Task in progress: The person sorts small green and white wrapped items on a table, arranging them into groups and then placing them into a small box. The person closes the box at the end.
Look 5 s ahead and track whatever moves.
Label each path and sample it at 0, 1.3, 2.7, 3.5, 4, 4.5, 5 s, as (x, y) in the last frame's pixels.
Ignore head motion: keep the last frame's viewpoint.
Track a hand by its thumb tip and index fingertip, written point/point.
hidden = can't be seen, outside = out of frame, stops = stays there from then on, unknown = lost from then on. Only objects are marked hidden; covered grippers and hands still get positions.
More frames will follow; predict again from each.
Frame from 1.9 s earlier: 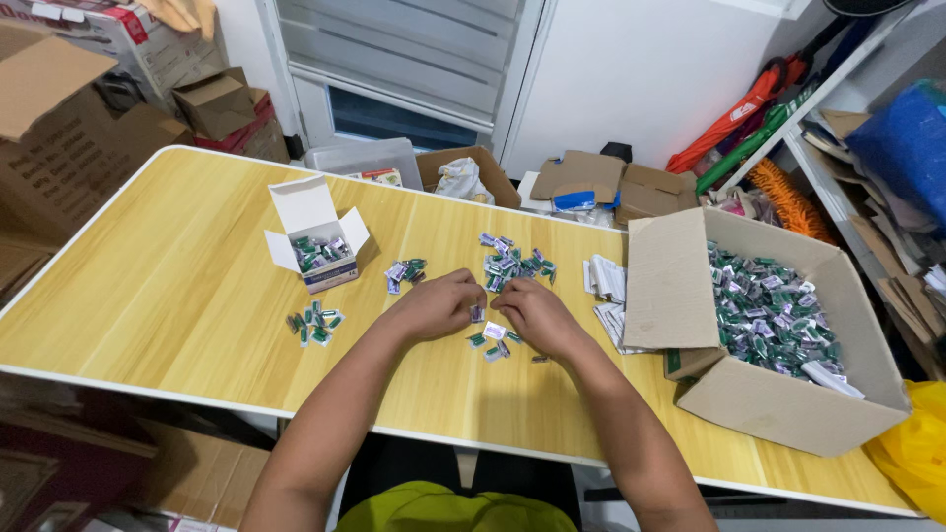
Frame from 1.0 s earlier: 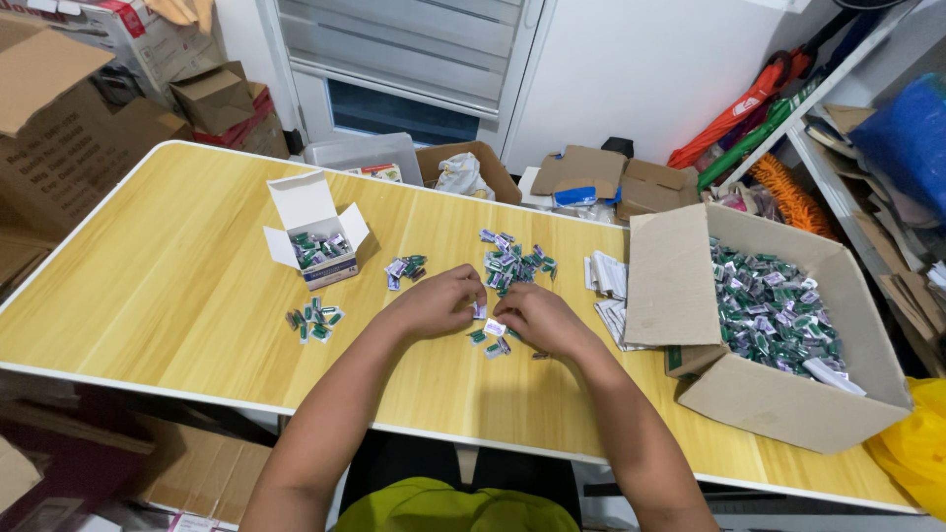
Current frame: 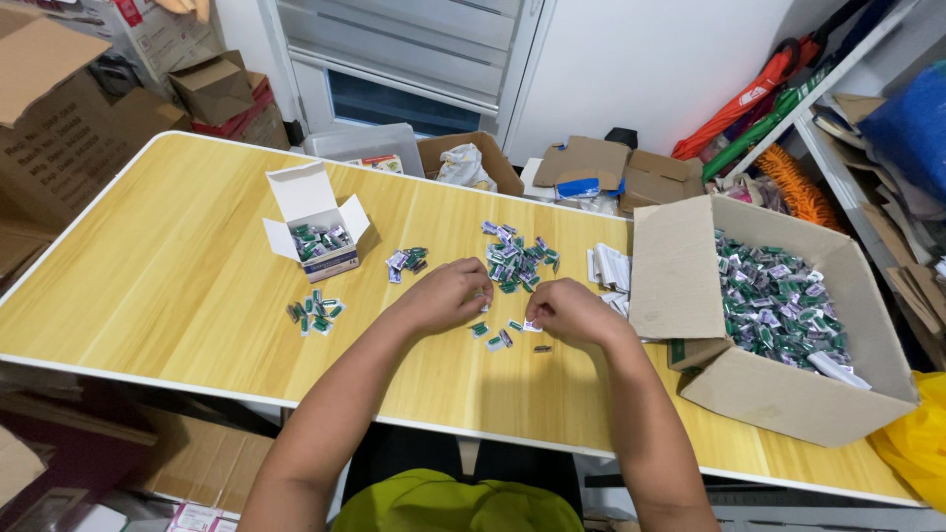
white and purple wrapped packet: (532, 325) hidden (508, 313) (507, 313) (506, 314) (506, 313) hidden
left hand: (484, 303)/(484, 300) (475, 292)/(475, 289) (482, 310)/(485, 301) (462, 291)/(464, 288) (465, 301)/(474, 293) (475, 309)/(477, 299) (468, 286)/(473, 280)
right hand: (537, 318)/(531, 316) (523, 330)/(518, 318) (515, 305)/(512, 303) (517, 307)/(511, 306) (519, 303)/(512, 306) (521, 303)/(514, 305) (486, 332)/(481, 323)

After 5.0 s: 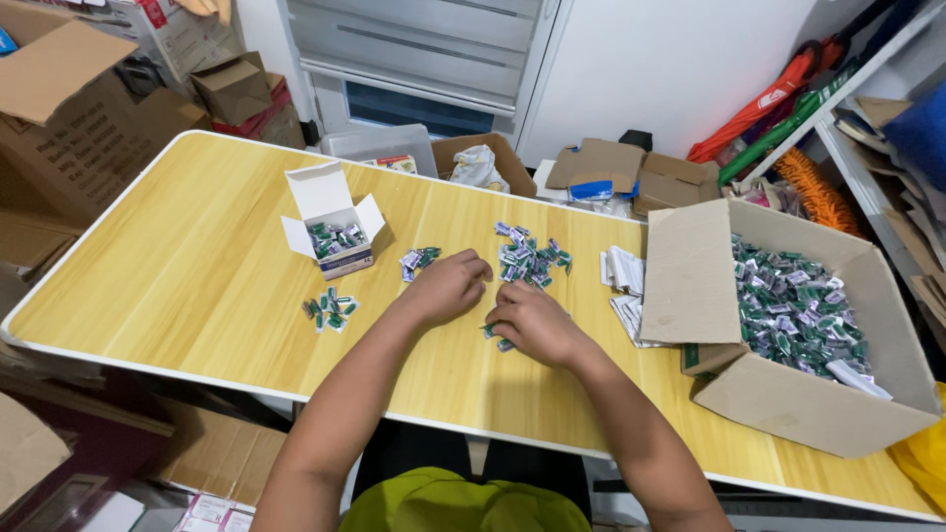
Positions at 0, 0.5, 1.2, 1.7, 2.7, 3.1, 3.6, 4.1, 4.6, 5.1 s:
green and white wrapped packet: hidden (514, 339) (550, 333) (562, 357) (539, 378) (539, 378) (539, 378) (539, 378) hidden hidden
left hand: (479, 286)/(485, 280) (481, 288)/(484, 282) (482, 289)/(484, 284) (482, 289)/(484, 285) (481, 289)/(484, 284) (479, 289)/(483, 284) (480, 289)/(484, 284) (520, 333)/(524, 309) (568, 407)/(580, 351) (538, 373)/(546, 359)
right hand: (497, 332)/(492, 323) (515, 339)/(509, 336) (557, 337)/(555, 328) (568, 361)/(561, 352) (500, 334)/(502, 331) (523, 318)/(522, 305) (506, 314)/(494, 302) (564, 312)/(558, 301) (566, 304)/(559, 296) (570, 306)/(565, 296)

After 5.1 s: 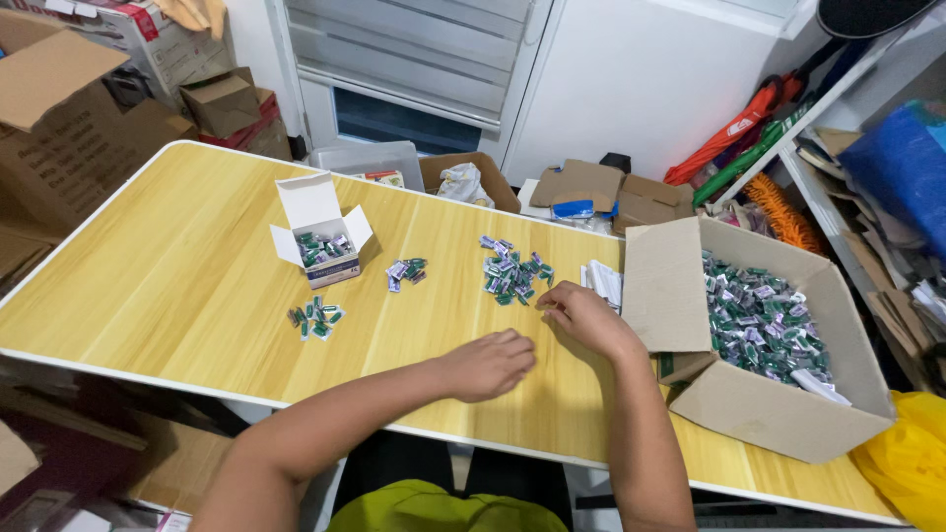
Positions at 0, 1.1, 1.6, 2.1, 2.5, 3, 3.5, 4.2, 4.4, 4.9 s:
dark wrapped capsule: hidden hidden (522, 310) (517, 341) (521, 344) (529, 350) stops
green and white wrapped packet: hidden hidden hidden hidden (550, 272) (552, 315) (545, 324) stops
green and white wrapped packet: hidden hidden hidden hidden hidden hidden (541, 265) (554, 316) (562, 331) hidden
left hand: (517, 381)/(525, 367) (466, 327)/(465, 304) (508, 326)/(509, 308) (511, 338)/(511, 312) (522, 354)/(525, 332) (516, 329)/(519, 310) (508, 309)/(510, 292) (507, 310)/(509, 293) (507, 315)/(508, 302) (507, 317)/(509, 304)
right hand: (548, 315)/(544, 306) (524, 319)/(527, 317) (548, 301)/(538, 302) (533, 320)/(528, 310) (547, 284)/(542, 272) (553, 321)/(550, 312) (545, 275)/(538, 263) (560, 320)/(552, 313) (566, 348)/(561, 327) (532, 338)/(527, 330)

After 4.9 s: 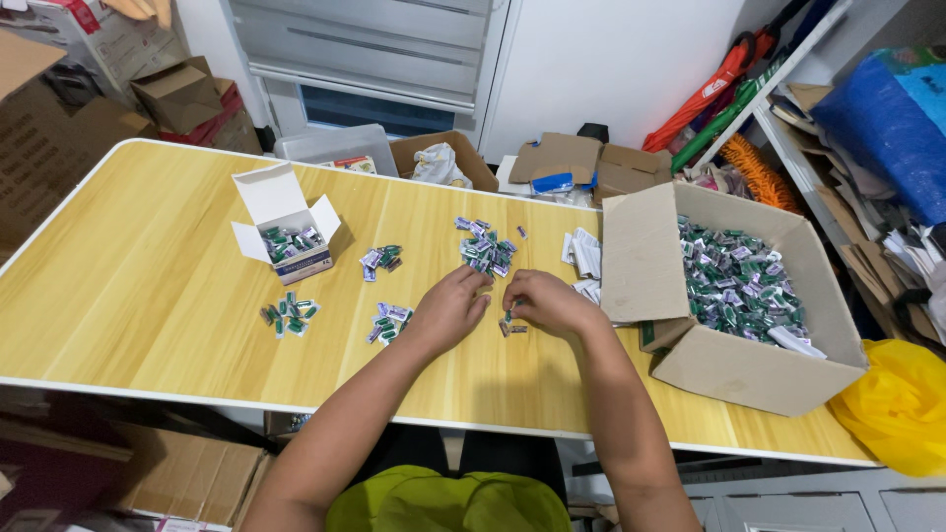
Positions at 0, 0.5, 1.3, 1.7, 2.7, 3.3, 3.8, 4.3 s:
dark wrapped capsule: hidden hidden (518, 243) (531, 243) (547, 332) stops
green and white wrapped packet: hidden hidden hidden hidden hidden (537, 272) (482, 314) (480, 310)
left hand: (487, 297)/(489, 284) (485, 296)/(485, 283) (488, 288)/(483, 276) (488, 287)/(483, 276) (474, 275)/(469, 260) (476, 281)/(472, 267) (480, 307)/(476, 295) (475, 321)/(476, 292)
right hand: (516, 316)/(510, 309) (502, 339)/(498, 321) (518, 253)/(513, 235) (531, 247)/(526, 237) (527, 246)/(527, 233) (541, 279)/(538, 270) (489, 319)/(484, 306) (494, 303)/(493, 299)

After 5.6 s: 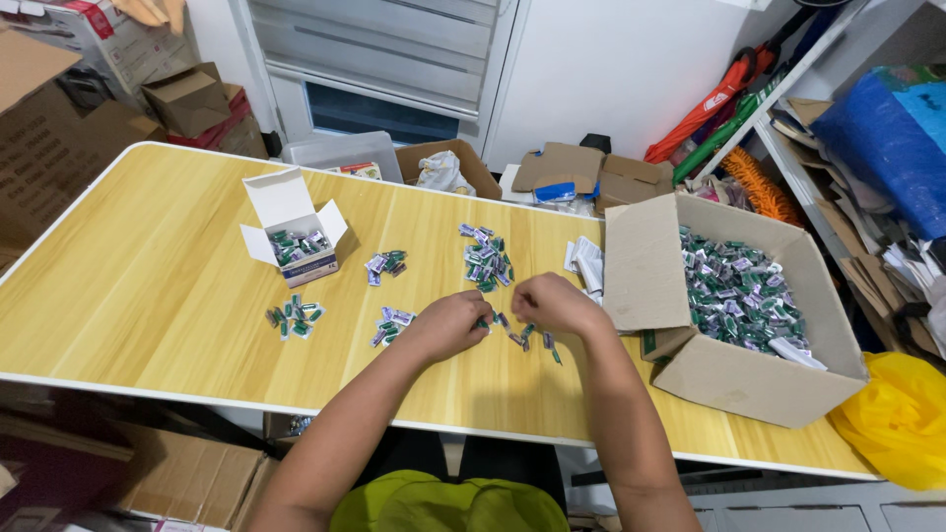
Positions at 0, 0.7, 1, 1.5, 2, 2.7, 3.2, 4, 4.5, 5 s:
green and white wrapped packet: hidden (551, 320) (529, 323) (527, 321) (527, 321) hidden hidden hidden hidden hidden
green and white wrapped packet: (482, 322) (483, 324) (485, 324) (483, 325) (482, 331) (481, 334) (481, 334) (485, 338) (516, 338) (487, 334)
left hand: (483, 334)/(484, 324) (484, 335)/(485, 325) (485, 336)/(485, 325) (484, 338)/(485, 327) (491, 342)/(490, 329) (486, 303)/(482, 295) (483, 297)/(478, 290) (480, 294)/(477, 288) (509, 342)/(515, 327) (484, 341)/(490, 332)
right hand: (520, 311)/(519, 312) (550, 310)/(546, 308) (529, 328)/(533, 319) (541, 320)/(541, 307) (559, 358)/(548, 335) (536, 332)/(534, 328) (517, 327)/(516, 320) (486, 340)/(483, 335) (546, 310)/(538, 306) (543, 332)/(533, 323)

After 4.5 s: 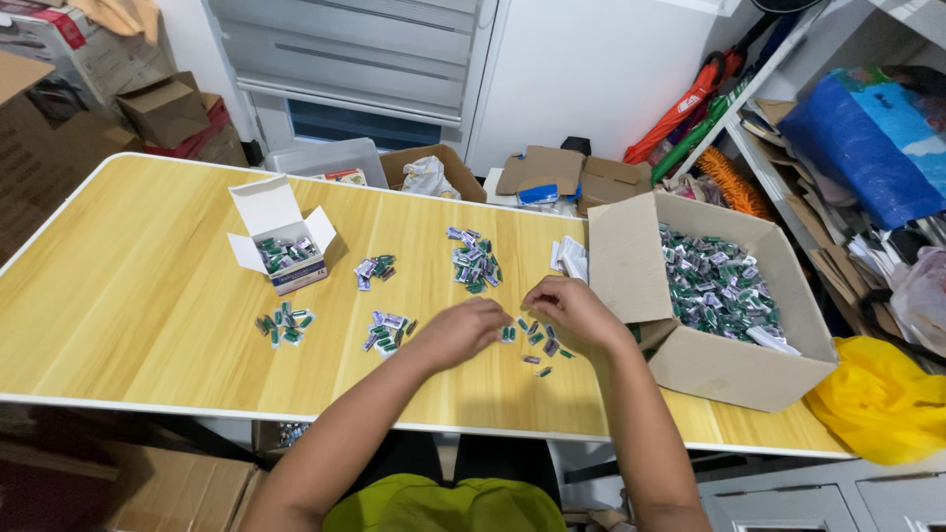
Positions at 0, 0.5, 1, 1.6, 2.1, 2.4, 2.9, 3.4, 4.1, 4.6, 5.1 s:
green and white wrapped packet: (507, 334) (479, 331) (482, 339) (482, 347) stops
green and white wrapped packet: (526, 325) (524, 325) (520, 322) (504, 324) (504, 324) (504, 324) (504, 324) (504, 324) hidden hidden hidden
left hand: (501, 338)/(506, 323) (476, 339)/(482, 329) (482, 349)/(485, 337) (487, 324)/(480, 322) (486, 322)/(480, 320) (488, 322)/(480, 322) (487, 322)/(480, 321) (484, 318)/(483, 310) (476, 301)/(483, 291) (453, 271)/(449, 246) (458, 275)/(456, 255)
right hand: (535, 306)/(527, 302) (534, 328)/(523, 319) (527, 326)/(518, 319) (547, 335)/(548, 323) (539, 339)/(541, 329) (532, 362)/(538, 346) (538, 341)/(541, 332) (538, 339)/(537, 320) (499, 324)/(488, 320) (448, 271)/(439, 235) (494, 254)/(490, 241)

